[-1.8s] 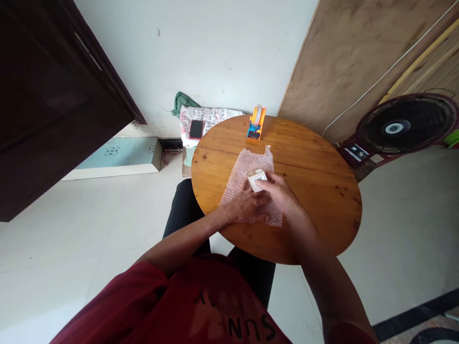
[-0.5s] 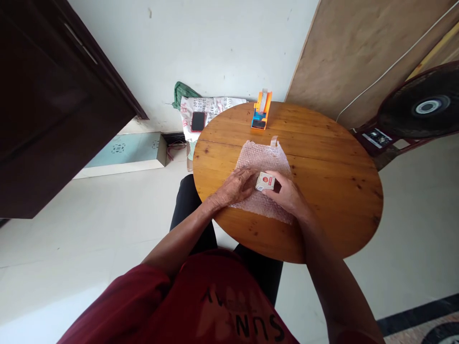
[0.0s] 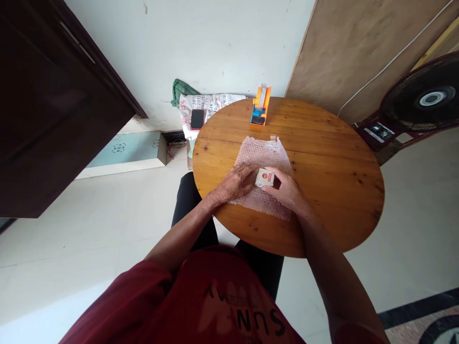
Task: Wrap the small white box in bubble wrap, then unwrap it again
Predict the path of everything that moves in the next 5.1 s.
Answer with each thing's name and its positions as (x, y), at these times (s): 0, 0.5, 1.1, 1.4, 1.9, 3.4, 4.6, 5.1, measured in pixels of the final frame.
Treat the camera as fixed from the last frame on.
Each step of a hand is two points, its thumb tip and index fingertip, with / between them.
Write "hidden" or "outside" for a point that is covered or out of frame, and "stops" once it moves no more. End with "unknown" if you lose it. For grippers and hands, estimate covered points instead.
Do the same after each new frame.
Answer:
pinkish bubble wrap sheet: (261, 176) (262, 175) (260, 175) (262, 175) (268, 166) (266, 173) (257, 182) (261, 174)
left hand: (251, 184)/(258, 169) (247, 206)/(253, 201) (250, 205)/(251, 206) (252, 201)/(252, 202) (260, 174)/(262, 175) (263, 181)/(259, 183) (258, 228)/(253, 214) (248, 200)/(250, 204)
right hand: (265, 187)/(262, 168) (265, 186)/(264, 169) (266, 184)/(266, 166) (265, 184)/(265, 166) (278, 185)/(276, 168) (275, 177)/(274, 181) (265, 190)/(262, 172) (274, 192)/(272, 169)

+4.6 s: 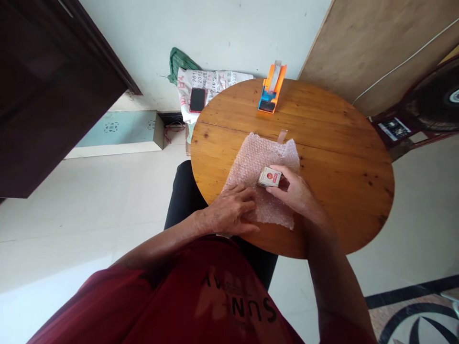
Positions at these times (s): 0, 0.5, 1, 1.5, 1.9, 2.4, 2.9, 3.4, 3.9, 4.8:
pinkish bubble wrap sheet: (261, 178) (267, 171) (273, 165) (273, 164) (271, 164) (270, 162) (267, 163) (264, 162) (265, 161) (273, 162)
left hand: (258, 228)/(254, 212) (251, 198)/(252, 202) (264, 168)/(261, 172) (268, 168)/(261, 169) (267, 168)/(262, 168) (268, 169)/(265, 167) (239, 160)/(233, 156) (245, 172)/(241, 173) (255, 170)/(248, 171) (263, 168)/(262, 170)
right hand: (269, 187)/(267, 167) (281, 193)/(279, 165) (284, 177)/(284, 180) (285, 176)/(286, 180) (288, 176)/(295, 168) (278, 178)/(277, 178) (277, 178)/(277, 177) (281, 181)/(271, 174) (279, 181)/(269, 175) (279, 184)/(266, 177)

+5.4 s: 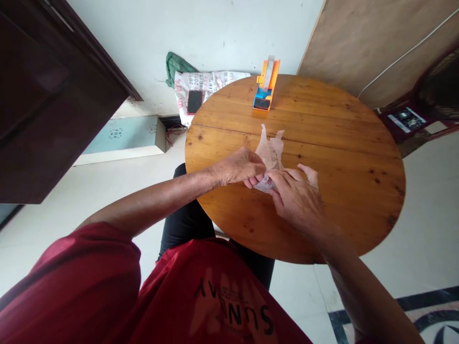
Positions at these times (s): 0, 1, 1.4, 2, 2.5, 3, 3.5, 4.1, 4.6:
pinkish bubble wrap sheet: (268, 162) (274, 171) (270, 163) (274, 169) (277, 167) (276, 165) (273, 162) (265, 160) (266, 160)
left hand: (261, 174)/(266, 180) (263, 184)/(265, 183) (262, 185)/(269, 183) (259, 186)/(270, 186) (262, 186)/(268, 187) (264, 188)/(266, 189) (262, 187)/(266, 188) (259, 186)/(268, 187) (250, 189)/(270, 190)
right hand: (277, 186)/(267, 179) (287, 187)/(286, 179) (278, 183)/(274, 169) (282, 185)/(288, 195) (281, 178)/(290, 174) (282, 175)/(292, 165) (278, 168)/(288, 153) (278, 171)/(284, 155) (281, 177)/(282, 161)

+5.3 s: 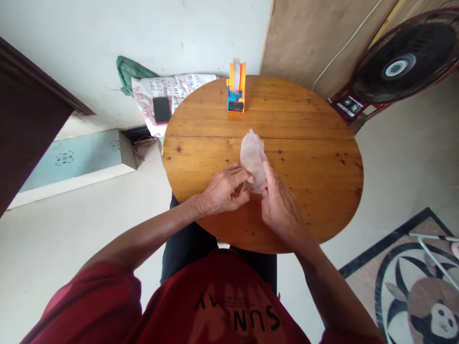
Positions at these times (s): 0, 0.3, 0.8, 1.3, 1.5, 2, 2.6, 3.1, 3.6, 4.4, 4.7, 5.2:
left hand: (250, 191)/(255, 188) (262, 182)/(254, 183) (256, 181)/(256, 184) (254, 184)/(254, 177) (255, 186)/(253, 176) (256, 185)/(256, 178) (257, 183)/(256, 179) (257, 182)/(258, 177) (259, 182)/(257, 179) (260, 187)/(260, 176) (254, 186)/(257, 181) (255, 184)/(257, 183)
right hand: (267, 191)/(266, 158) (271, 191)/(279, 155) (275, 188)/(284, 160) (265, 157)/(267, 162) (270, 154)/(272, 162) (262, 149)/(264, 157) (258, 149)/(260, 156) (267, 161)/(263, 158) (270, 169)/(265, 169) (271, 177)/(265, 173) (266, 197)/(268, 179) (269, 184)/(262, 187)

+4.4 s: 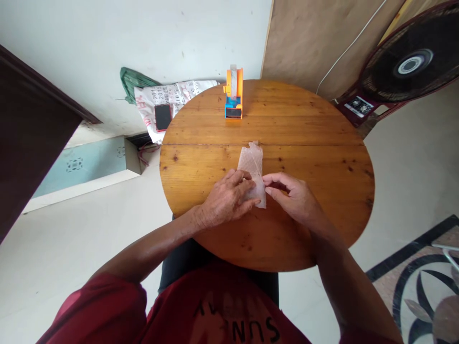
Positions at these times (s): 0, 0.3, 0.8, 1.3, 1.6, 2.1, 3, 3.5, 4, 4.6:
left hand: (256, 199)/(256, 187) (249, 198)/(253, 192) (250, 196)/(254, 194) (243, 197)/(255, 183) (249, 190)/(253, 183) (256, 197)/(257, 181) (253, 197)/(258, 181) (255, 196)/(256, 188) (256, 197)/(252, 195) (255, 198)/(251, 195)
right hand: (268, 188)/(262, 183) (263, 210)/(265, 190) (265, 196)/(258, 199) (262, 204)/(247, 197) (256, 201)/(247, 201) (267, 207)/(256, 177) (260, 179)/(256, 183) (257, 177)/(253, 183) (263, 156)/(266, 161) (255, 152)/(263, 157)

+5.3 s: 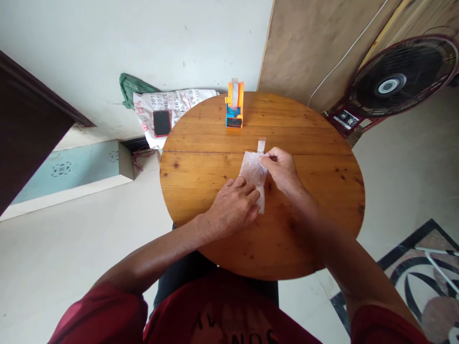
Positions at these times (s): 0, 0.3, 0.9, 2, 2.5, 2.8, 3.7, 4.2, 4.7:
pinkish bubble wrap sheet: (253, 179) (255, 179) (253, 188) (251, 201) (252, 205) (251, 204) (252, 203) (259, 179) (257, 175)
left hand: (256, 205)/(252, 203) (256, 205)/(255, 200) (253, 204)/(254, 195) (248, 201)/(246, 182) (250, 208)/(249, 201) (237, 214)/(251, 203) (241, 206)/(251, 202) (251, 185)/(258, 176) (250, 177)/(261, 172)
right hand: (260, 158)/(266, 162) (261, 164)/(270, 170) (265, 186)/(271, 190) (259, 211)/(260, 216) (259, 215)/(255, 216) (259, 219)/(248, 215) (265, 220)/(252, 210) (262, 190)/(265, 161) (260, 185)/(261, 167)

